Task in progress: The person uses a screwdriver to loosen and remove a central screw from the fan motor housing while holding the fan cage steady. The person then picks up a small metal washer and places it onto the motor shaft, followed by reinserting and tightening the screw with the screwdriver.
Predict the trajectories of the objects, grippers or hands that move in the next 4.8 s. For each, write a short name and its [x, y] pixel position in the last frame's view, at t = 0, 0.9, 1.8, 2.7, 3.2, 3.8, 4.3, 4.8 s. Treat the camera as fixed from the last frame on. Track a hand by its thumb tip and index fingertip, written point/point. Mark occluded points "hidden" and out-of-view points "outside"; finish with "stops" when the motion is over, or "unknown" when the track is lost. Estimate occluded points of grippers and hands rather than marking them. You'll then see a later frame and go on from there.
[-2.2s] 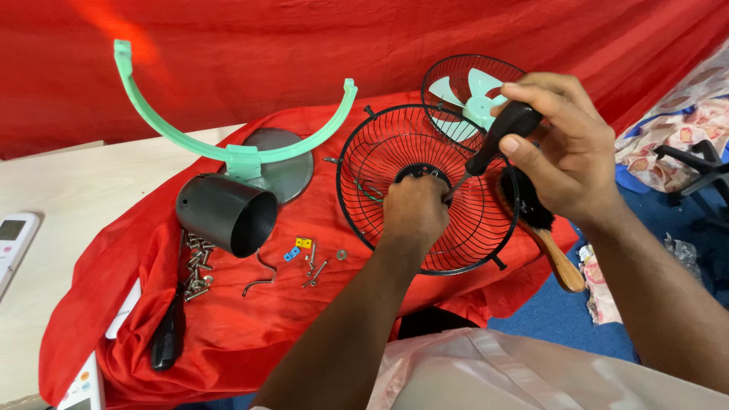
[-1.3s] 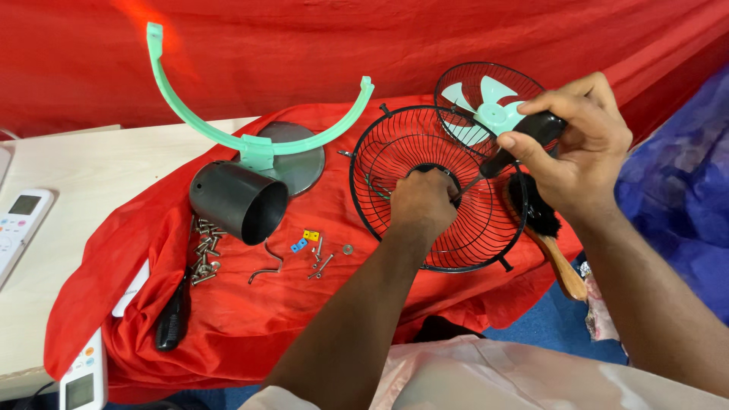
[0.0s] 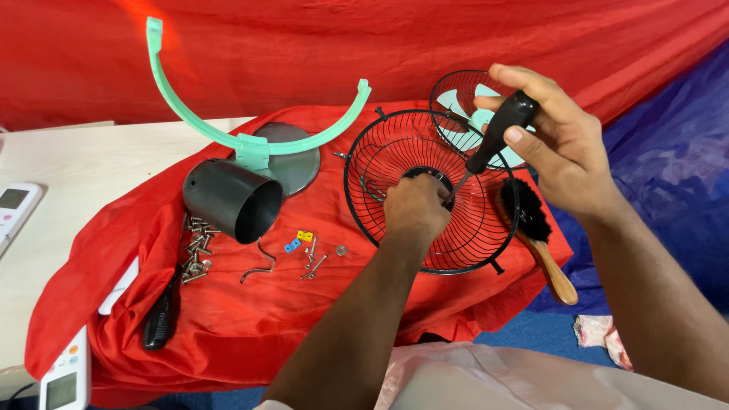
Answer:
right hand: [515, 137]/[510, 88] [482, 117]/[498, 68] [498, 135]/[503, 86] [478, 132]/[498, 98] [492, 148]/[490, 104] [489, 127]/[502, 87] [502, 131]/[507, 67] [491, 113]/[514, 75]

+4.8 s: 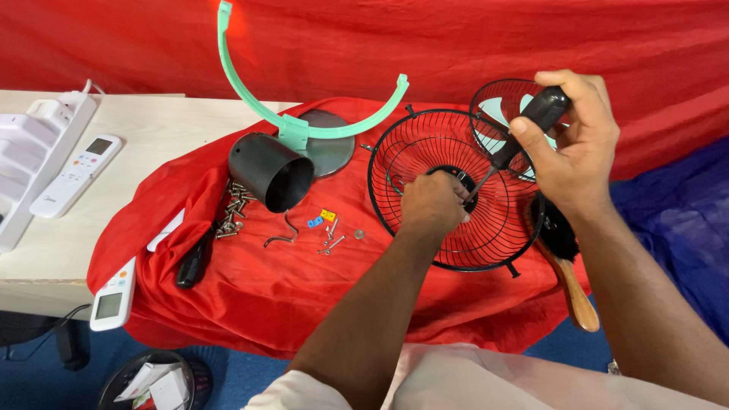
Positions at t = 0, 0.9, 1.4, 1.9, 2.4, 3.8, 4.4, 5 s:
black-handled screwdriver: [517, 140] [532, 143] [529, 150] [517, 150] [523, 150] [516, 152] stops
left hand: [466, 219]/[465, 200] [467, 223]/[466, 202] [465, 222]/[466, 202] [461, 205]/[466, 198] [462, 209]/[464, 204] [458, 220]/[453, 206] [461, 220]/[454, 208] [457, 214]/[442, 206]
right hand: [512, 117]/[538, 81] [553, 134]/[566, 79] [560, 126]/[565, 89] [527, 140]/[540, 104] [542, 144]/[548, 87] [530, 132]/[518, 99] [535, 151]/[525, 110] [528, 134]/[523, 101]

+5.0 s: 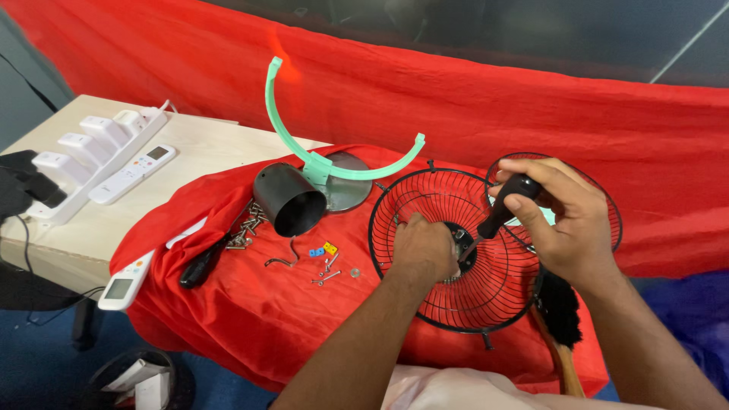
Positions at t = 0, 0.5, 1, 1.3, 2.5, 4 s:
left hand: [453, 265]/[441, 255] [451, 261]/[441, 250] [456, 261]/[439, 248] [463, 258]/[438, 252] [461, 264]/[444, 259] [462, 271]/[468, 240]
right hand: [507, 198]/[506, 168] [521, 209]/[512, 173] [511, 213]/[505, 178] [521, 201]/[519, 164] [508, 192]/[514, 169] [511, 202]/[517, 166]

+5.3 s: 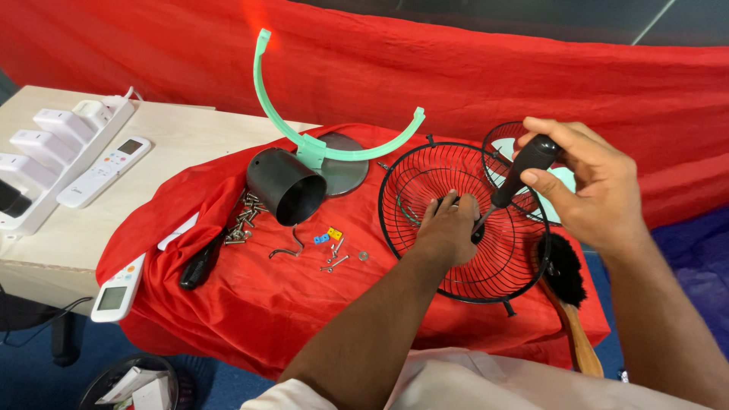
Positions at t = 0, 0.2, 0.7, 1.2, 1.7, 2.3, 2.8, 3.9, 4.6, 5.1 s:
black-handled screwdriver: [514, 183] [518, 186] [516, 184] [515, 178] [517, 176] [523, 177] [529, 190] [519, 177] [519, 176] [511, 178]
left hand: [468, 243]/[473, 216] [470, 237]/[471, 215] [470, 240]/[470, 214] [468, 240]/[471, 214] [468, 242]/[470, 215] [465, 241]/[470, 216] [466, 245]/[470, 213] [468, 237]/[469, 216] [465, 235]/[470, 214] [469, 236]/[463, 202]
right hand: [523, 173]/[528, 120] [516, 171]/[536, 136] [523, 160]/[534, 137] [539, 152]/[535, 121] [552, 160]/[554, 124] [560, 156]/[555, 123] [542, 166]/[565, 139] [537, 161]/[542, 118] [534, 153]/[540, 127] [538, 163]/[536, 128]

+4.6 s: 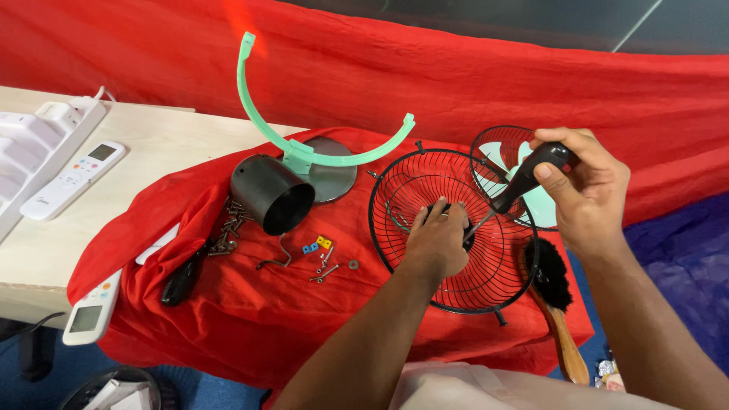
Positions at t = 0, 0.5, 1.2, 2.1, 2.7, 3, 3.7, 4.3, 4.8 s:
black-handled screwdriver: [517, 188] [511, 193] [523, 201] [520, 197] [526, 195] [531, 202] [532, 206] [530, 203] [527, 200]
left hand: [458, 244]/[462, 222] [462, 245]/[455, 210] [464, 247]/[455, 214] [462, 253]/[456, 211] [464, 251]/[455, 207] [461, 249]/[448, 199] [462, 248]/[447, 203] [460, 247]/[445, 200] [473, 271]/[443, 198]
right hand: [532, 165]/[538, 138] [538, 177]/[537, 141] [531, 176]/[545, 152] [548, 185]/[541, 144] [567, 171]/[555, 135] [551, 174]/[557, 147] [534, 178]/[555, 148] [534, 180]/[552, 148] [539, 188]/[546, 147]

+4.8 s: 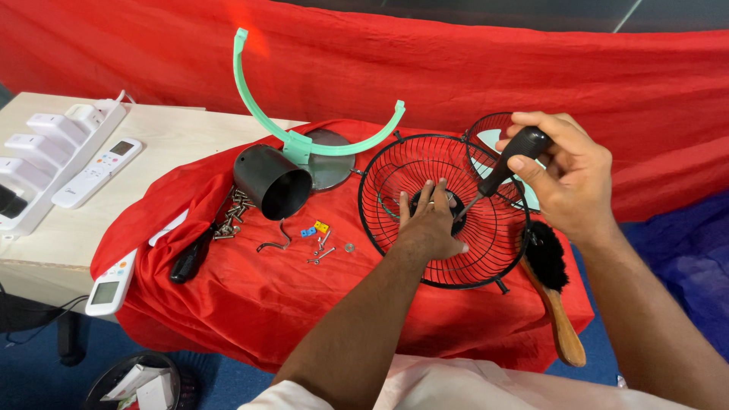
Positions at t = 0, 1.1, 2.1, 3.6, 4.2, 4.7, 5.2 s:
right hand: [512, 159]/[518, 120] [539, 148]/[526, 120] [511, 158]/[511, 131] [519, 144]/[524, 128] [518, 152]/[515, 129] [524, 144]/[517, 106] [517, 145]/[511, 111]

